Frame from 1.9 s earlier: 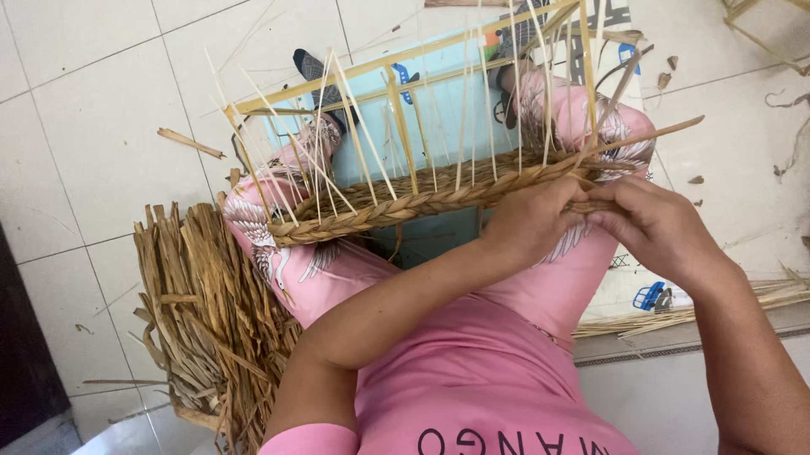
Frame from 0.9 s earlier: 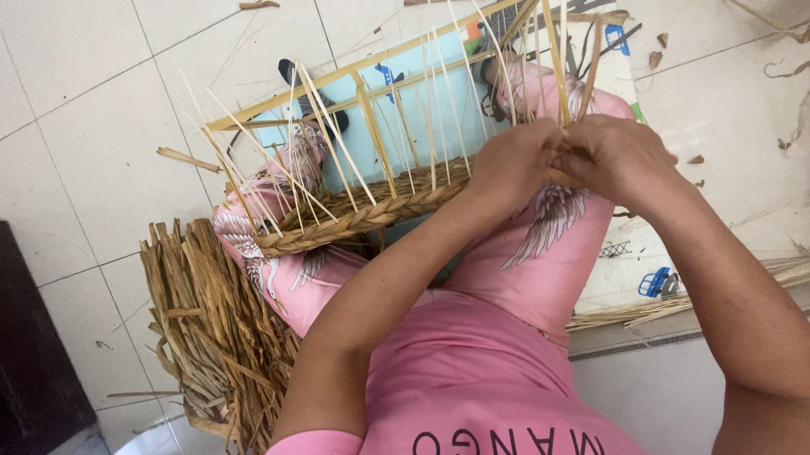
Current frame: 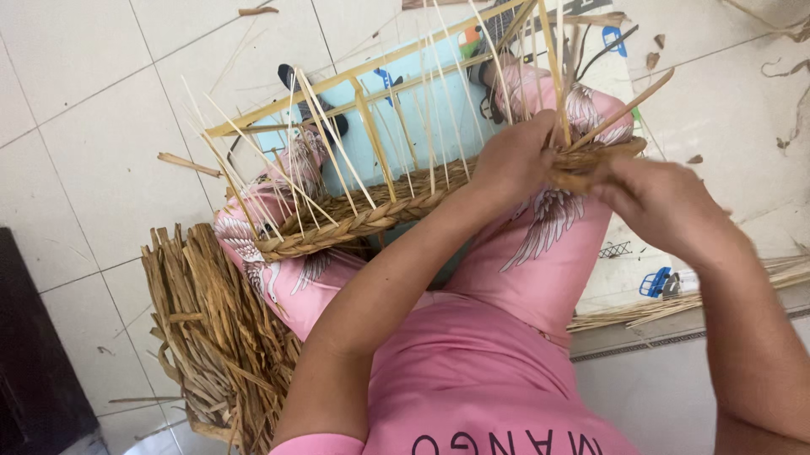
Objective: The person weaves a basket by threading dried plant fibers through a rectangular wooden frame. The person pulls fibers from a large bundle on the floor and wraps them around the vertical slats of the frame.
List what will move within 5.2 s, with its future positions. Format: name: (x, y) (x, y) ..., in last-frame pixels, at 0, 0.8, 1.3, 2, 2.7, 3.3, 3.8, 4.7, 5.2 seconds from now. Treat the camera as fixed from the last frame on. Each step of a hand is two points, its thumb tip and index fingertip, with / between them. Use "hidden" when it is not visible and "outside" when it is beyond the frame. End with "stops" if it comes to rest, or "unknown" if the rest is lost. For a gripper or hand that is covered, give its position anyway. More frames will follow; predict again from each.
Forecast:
long dried fiber strand: (601, 158) (591, 191) (576, 208) (566, 200) (582, 193) (589, 209) (586, 177) (613, 149) (582, 186)
left hand: (550, 153)/(553, 137) (576, 190)/(564, 159) (542, 187)/(533, 175) (552, 223)/(550, 213) (517, 238)/(525, 223) (566, 197)/(561, 196) (583, 190)/(579, 177) (544, 174)/(548, 163) (555, 154)/(548, 144)
right hand: (604, 181)/(612, 173) (588, 221)/(607, 199) (573, 228)/(578, 211) (555, 240)/(550, 224) (600, 214)/(609, 203) (575, 220)/(585, 199) (598, 195)/(591, 175) (546, 172)/(547, 149) (561, 160)/(558, 151)

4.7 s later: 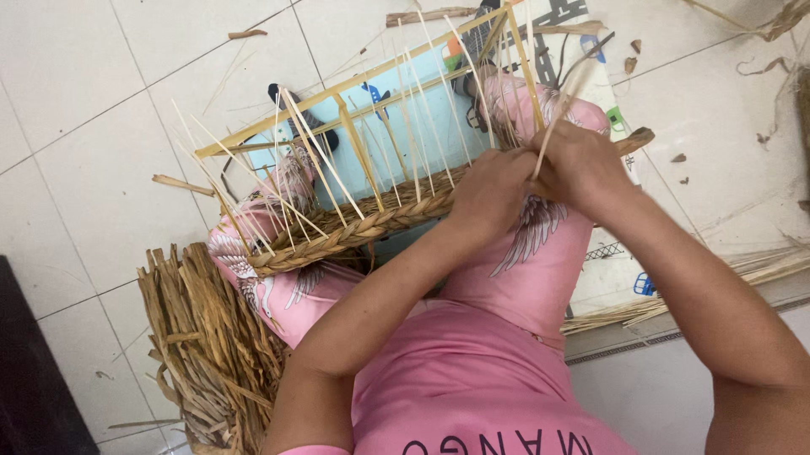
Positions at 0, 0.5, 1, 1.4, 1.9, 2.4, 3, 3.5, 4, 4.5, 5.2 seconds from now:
partly woven rectangular basket frame: (377, 164) (379, 164) (381, 162) (382, 168) (382, 169) (385, 164) (380, 162) (378, 170) (380, 170) (416, 144) (421, 152)
long dried fiber strand: (595, 158) (568, 194) (570, 157) (582, 92) (557, 88) (534, 74) (666, 80) (610, 156) (635, 95) (515, 31) (434, 133)
left hand: (530, 183)/(533, 173) (540, 164)/(533, 155) (531, 153)/(518, 146) (540, 163)/(530, 152) (544, 166)/(552, 134) (546, 157)/(541, 157) (576, 146)/(571, 137) (583, 167)/(577, 145) (594, 148)/(566, 149) (456, 80)/(460, 76) (337, 248)/(337, 234)
right hand: (533, 182)/(534, 159) (547, 170)/(543, 161) (563, 197)/(570, 185) (579, 127)/(576, 116) (557, 125)/(551, 115) (585, 138)/(576, 133) (701, 124)/(699, 113) (606, 186)/(609, 173) (602, 144)/(620, 131) (560, 128)/(552, 127) (530, 175)/(549, 123)

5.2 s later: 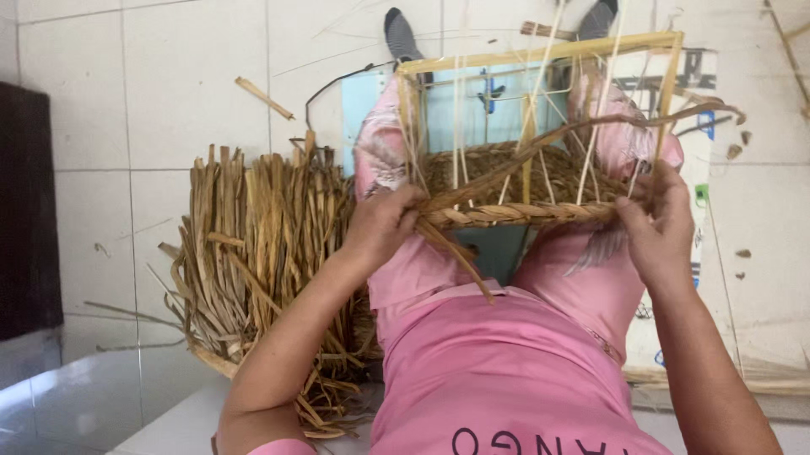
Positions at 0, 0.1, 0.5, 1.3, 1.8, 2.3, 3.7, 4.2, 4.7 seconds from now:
partly woven rectangular basket frame: (534, 145) (537, 142) (524, 149) (524, 144) (519, 141) (520, 141) (528, 139) (527, 139) (519, 136)
long dried fiber strand: (563, 130) (557, 139) (534, 157) (544, 140) (583, 171) (590, 180) (544, 196) (578, 208) (568, 207)
left hand: (419, 210)/(423, 196) (421, 216)/(428, 196) (418, 220)/(417, 212) (429, 211)/(428, 202) (432, 203)/(418, 206) (439, 207)/(433, 204) (455, 203)/(454, 197) (455, 201)/(450, 203) (464, 228)/(465, 218)
right hand: (623, 202)/(658, 160) (614, 191)/(651, 153) (422, 199)/(418, 193) (548, 182)/(552, 143) (481, 239)/(483, 229) (454, 276)/(465, 233) (485, 229)/(508, 157) (482, 225)/(483, 213) (508, 244)/(520, 242)

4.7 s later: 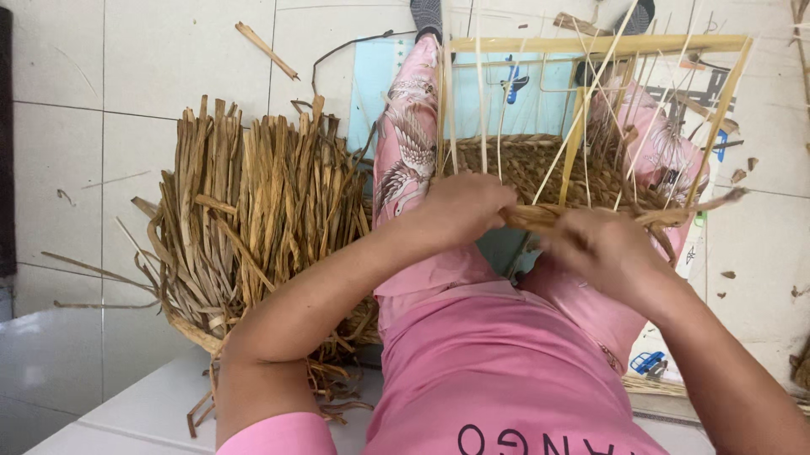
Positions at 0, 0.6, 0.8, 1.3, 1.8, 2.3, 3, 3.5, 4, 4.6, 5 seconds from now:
long dried fiber strand: (620, 221) (604, 236) (663, 222) (624, 189) (642, 217) (623, 225) (638, 227) (644, 224) (641, 173) (601, 212) (608, 216)
left hand: (501, 225)/(505, 214) (503, 208)/(499, 201) (507, 195)/(506, 187) (507, 211)/(513, 204) (512, 192)/(505, 190) (530, 214)/(526, 207) (533, 210)/(539, 204) (531, 199)/(528, 184) (547, 216)/(537, 198) (298, 135)/(297, 135) (273, 199)/(267, 197)
right hand: (549, 248)/(558, 248) (523, 203)/(517, 197) (545, 237)/(549, 190) (584, 204)/(600, 176) (552, 225)/(562, 223) (541, 237)/(543, 229) (554, 202)/(565, 204) (574, 210)/(563, 199) (549, 206)/(554, 195) (669, 219)/(673, 225) (689, 215)/(694, 210)

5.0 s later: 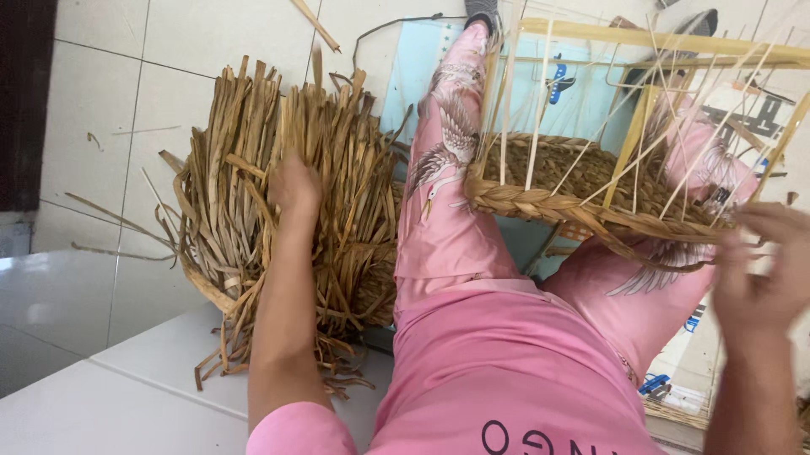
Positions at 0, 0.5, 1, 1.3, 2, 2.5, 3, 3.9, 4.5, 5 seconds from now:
partly woven rectangular basket frame: (630, 144) (630, 144) (630, 144) (630, 144) (627, 145) (625, 149) (621, 147) (610, 148) (612, 149) (605, 146)
long dried fiber strand: (294, 133) (353, 148) (589, 220) (704, 232) (675, 247) (678, 258) (674, 253) (664, 236) (630, 255) (627, 257)
left hand: (305, 172)/(300, 170) (490, 215)/(500, 214) (472, 181)/(465, 158) (551, 219)/(551, 200) (568, 211)/(564, 200) (558, 232)/(571, 228) (566, 206)/(569, 191) (573, 208)/(585, 196) (575, 203)/(573, 186) (601, 206)/(596, 208)
right hand: (737, 242)/(743, 238) (557, 284)/(558, 257) (711, 272)/(707, 264) (754, 260)/(786, 224) (607, 240)/(612, 230) (565, 224)/(577, 214) (593, 253)/(608, 250) (596, 191)/(606, 172) (681, 212)/(680, 215) (627, 279)/(656, 251)

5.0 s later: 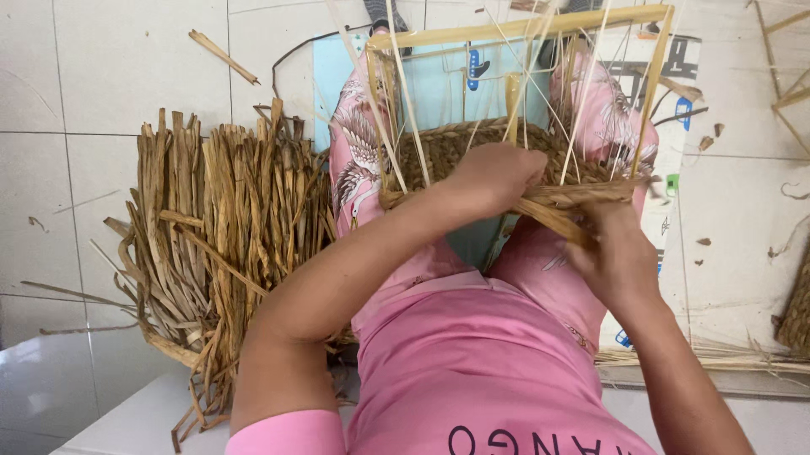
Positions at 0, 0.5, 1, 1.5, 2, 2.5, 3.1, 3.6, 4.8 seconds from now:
partly woven rectangular basket frame: (516, 121) (513, 126) (518, 127) (510, 125) (494, 124) (501, 138) (500, 135) (497, 133) (499, 127)
long dried fiber strand: (563, 225) (677, 166) (627, 134) (626, 174) (614, 196) (570, 224) (602, 226) (565, 211) (576, 200)
left hand: (528, 180)/(524, 183) (525, 197)/(529, 185) (531, 196)/(525, 184) (533, 187)/(538, 180) (516, 182)/(508, 192) (524, 195)/(508, 180) (525, 199)/(531, 195) (534, 217)/(536, 208) (535, 205)/(533, 202)
right hand: (569, 246)/(587, 213) (549, 213)/(544, 206) (550, 191)/(548, 181) (571, 199)/(541, 206) (557, 201)/(560, 184) (563, 226)/(570, 233) (568, 235)/(571, 226) (582, 209)/(578, 197) (589, 202)/(603, 157)

